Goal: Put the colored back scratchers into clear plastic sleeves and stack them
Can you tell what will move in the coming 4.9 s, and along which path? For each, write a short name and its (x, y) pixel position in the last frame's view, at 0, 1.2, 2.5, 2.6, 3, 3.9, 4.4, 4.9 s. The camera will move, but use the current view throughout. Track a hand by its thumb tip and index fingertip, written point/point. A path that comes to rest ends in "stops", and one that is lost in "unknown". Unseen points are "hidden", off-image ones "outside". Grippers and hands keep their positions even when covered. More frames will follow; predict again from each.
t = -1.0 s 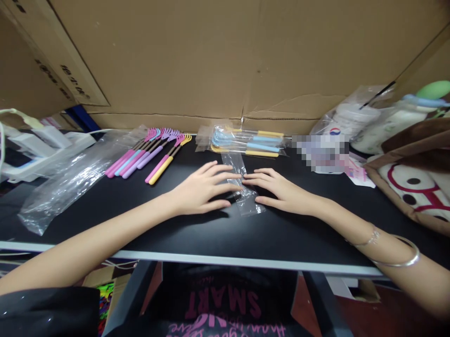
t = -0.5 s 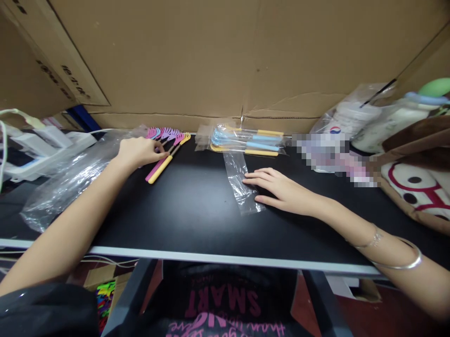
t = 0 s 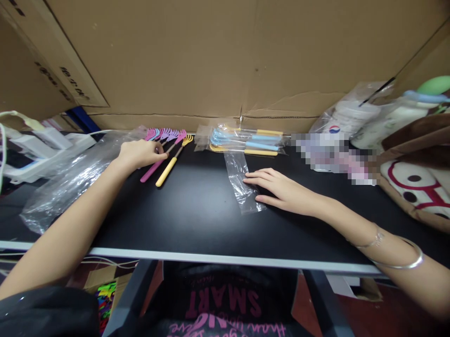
pink back scratcher: (162, 157) (281, 162) (278, 158) (279, 158) (278, 161) (281, 177) stops
clear plastic sleeve: (241, 183) (241, 183) (234, 171) (221, 168) (207, 176) (200, 171) (200, 174) (203, 171)
left hand: (169, 155)/(161, 156) (276, 166)/(265, 168) (240, 167)/(238, 163) (235, 170)/(231, 159) (233, 188)/(229, 164) (227, 176)/(225, 158) (228, 182)/(228, 164) (229, 183)/(235, 167)
right hand: (254, 198)/(241, 184) (258, 175)/(256, 169) (269, 160)/(268, 163) (270, 160)/(269, 163) (271, 162)/(269, 162) (280, 180)/(281, 186) (282, 180)/(282, 185) (282, 177)/(285, 184)

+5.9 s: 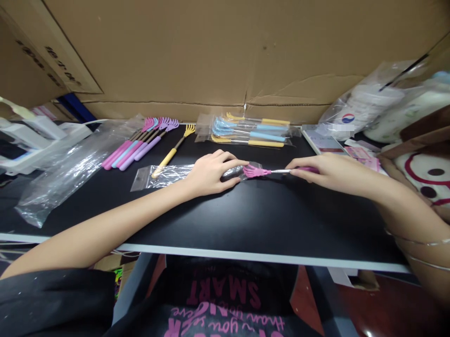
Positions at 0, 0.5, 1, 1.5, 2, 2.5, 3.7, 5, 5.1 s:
pink back scratcher: (287, 171) (279, 172) (273, 173) (269, 174) (276, 171) (270, 172) (255, 170) (262, 164) (262, 163)
clear plastic sleeve: (195, 174) (202, 168) (202, 168) (205, 166) (215, 165) (219, 166) (223, 167) (245, 165) (245, 164)
left hand: (240, 178)/(246, 163) (241, 178)/(250, 166) (241, 178)/(254, 169) (240, 181)/(250, 154) (229, 176)/(242, 157) (233, 177)/(247, 162) (232, 179)/(245, 158) (223, 175)/(235, 155) (223, 175)/(235, 154)
right hand: (288, 173)/(287, 177) (281, 173)/(278, 176) (273, 174)/(273, 175) (272, 174)/(273, 174) (279, 175)/(278, 173) (276, 176)/(272, 174) (270, 176)/(271, 175) (282, 163)/(282, 163) (282, 163)/(282, 162)

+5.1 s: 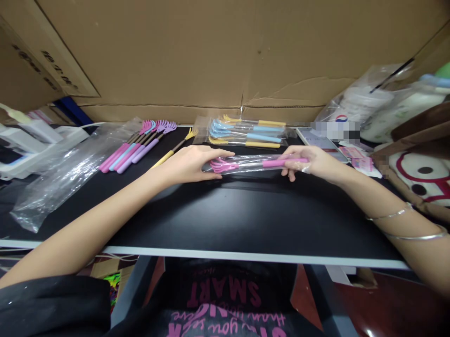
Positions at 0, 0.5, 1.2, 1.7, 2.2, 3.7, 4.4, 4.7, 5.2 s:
pink back scratcher: (259, 164) (265, 155) (263, 152) (257, 156) (251, 162) (247, 156) (235, 163) (235, 172) (233, 177)
clear plastic sleeve: (243, 165) (253, 154) (254, 150) (254, 156) (251, 165) (247, 157) (235, 163) (235, 173) (233, 177)
left hand: (221, 176)/(232, 155) (208, 167)/(222, 140) (198, 163)/(206, 134) (201, 165)/(209, 138) (208, 173)/(215, 149) (210, 172)/(211, 149) (199, 149)/(197, 151) (209, 166)/(213, 161) (218, 183)/(225, 175)
right hand: (278, 163)/(278, 162) (286, 156)/(288, 153) (289, 153)/(290, 151) (286, 159)/(285, 155) (278, 165)/(273, 159) (288, 146)/(278, 150) (277, 169)/(274, 163) (273, 175)/(268, 174) (281, 176)/(282, 176)

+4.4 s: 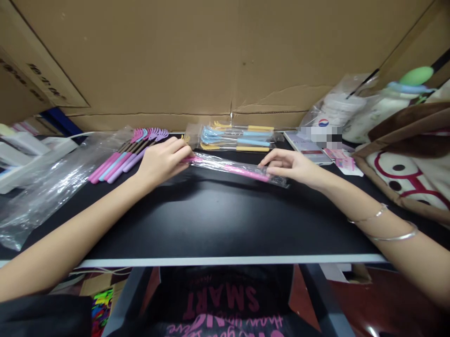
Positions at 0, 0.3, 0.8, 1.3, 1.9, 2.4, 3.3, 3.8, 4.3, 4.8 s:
pink back scratcher: (225, 168) (226, 177) (224, 181) (226, 183) (227, 183) (226, 184) (229, 176) (231, 181) (228, 182) (231, 184)
clear plastic sleeve: (225, 168) (226, 178) (224, 181) (226, 184) (221, 183) (220, 184) (223, 177) (225, 182) stops
left hand: (190, 156)/(188, 157) (200, 171)/(204, 166) (209, 188)/(216, 179) (211, 193)/(218, 182) (212, 194)/(219, 183) (211, 192)/(219, 182) (200, 173)/(201, 170) (204, 171)/(199, 177) (202, 173)/(199, 173) (196, 174)/(195, 173)
right hand: (264, 172)/(262, 166) (261, 178)/(258, 177) (270, 178)/(272, 178) (265, 181)/(273, 173) (261, 186)/(262, 181) (261, 194)/(261, 187) (268, 175)/(264, 178) (265, 168)/(262, 169) (259, 177)/(257, 171) (264, 172)/(260, 172)

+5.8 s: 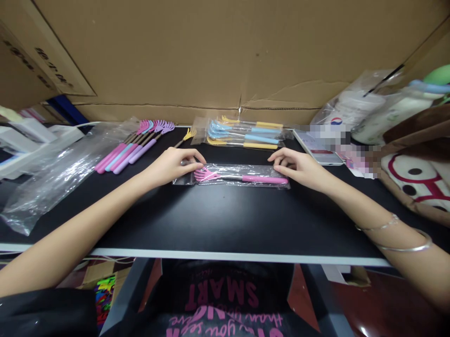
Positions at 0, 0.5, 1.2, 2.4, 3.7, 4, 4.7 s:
pink back scratcher: (241, 178) (241, 178) (244, 161) (244, 121) stops
clear plastic sleeve: (232, 175) (232, 175) (235, 157) (237, 120) stops
left hand: (207, 166)/(203, 166) (204, 164)/(201, 164) (202, 147)/(201, 144) (189, 108)/(192, 105) unknown
right hand: (271, 167)/(269, 163) (270, 169)/(270, 164) (280, 150)/(282, 142) (279, 123)/(271, 124) (305, 217)/(292, 207) (307, 217)/(294, 207) (307, 215)/(296, 198)

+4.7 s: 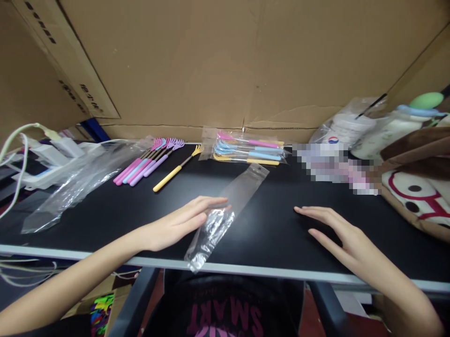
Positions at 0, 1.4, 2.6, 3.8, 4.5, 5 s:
yellow back scratcher: (179, 168) (179, 168) (178, 167) (287, 155) (304, 186) (305, 191)
clear plastic sleeve: (229, 212) (234, 197) (233, 191) (241, 192) (222, 186) (222, 186)
left hand: (210, 215)/(227, 201) (213, 200)/(225, 194) (174, 173)/(172, 169) (247, 194)/(250, 182) (222, 194)/(226, 180) (223, 194)/(226, 181)
right hand: (309, 230)/(297, 213) (269, 201)/(256, 197) (270, 192)/(259, 187) (275, 155)/(275, 165) (307, 190)/(304, 190) (305, 195)/(304, 195)

